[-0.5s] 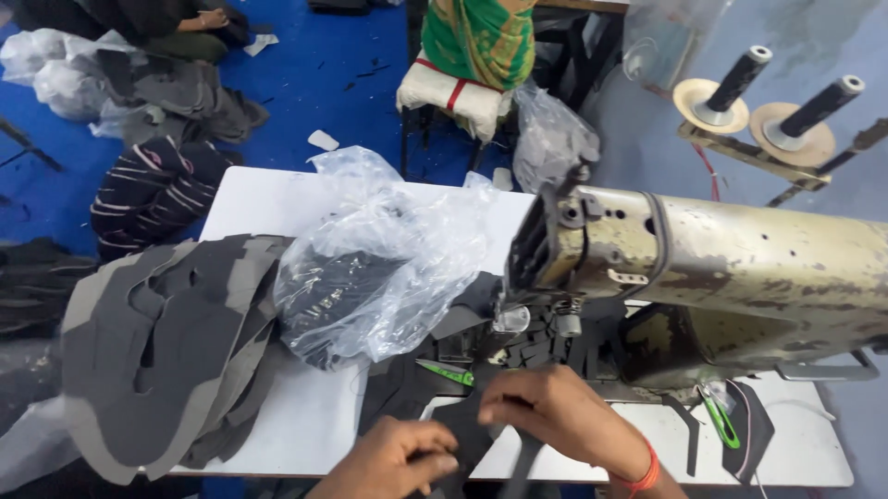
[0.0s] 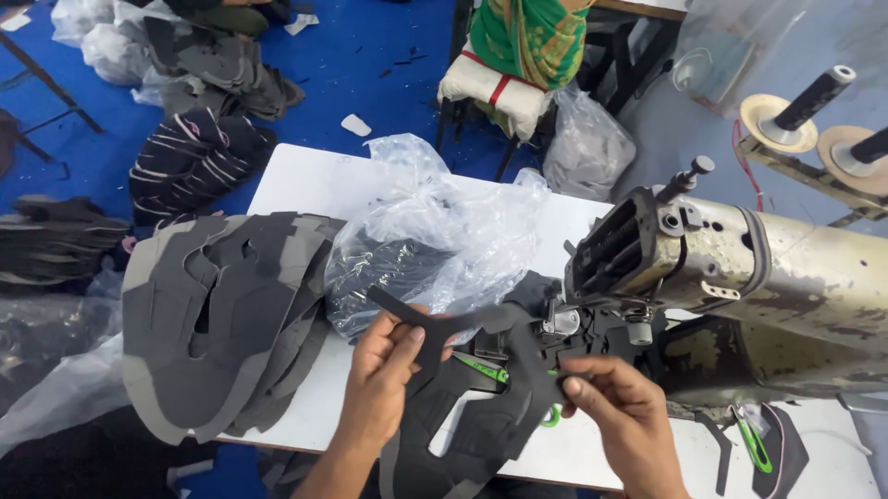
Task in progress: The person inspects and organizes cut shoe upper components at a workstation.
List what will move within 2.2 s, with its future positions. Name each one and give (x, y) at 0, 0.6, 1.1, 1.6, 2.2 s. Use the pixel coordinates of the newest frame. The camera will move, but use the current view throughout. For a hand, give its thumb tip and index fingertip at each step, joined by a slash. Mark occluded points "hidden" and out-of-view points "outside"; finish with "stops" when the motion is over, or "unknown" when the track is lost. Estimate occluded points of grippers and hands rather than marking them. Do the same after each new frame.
black angled fabric strip: (433, 330) (444, 336) (457, 341) (444, 339) (476, 364)
black angled fabric strip: (538, 381) (482, 338) (479, 360) (520, 363) (484, 368)
left hand: (422, 332)/(431, 314) (432, 354)/(434, 327) (414, 349)/(450, 343) (430, 336)/(457, 327) (460, 357)/(491, 348)
right hand: (570, 386)/(564, 365) (495, 357)/(499, 350) (498, 379)/(500, 365) (546, 367)/(542, 351) (507, 371)/(499, 358)

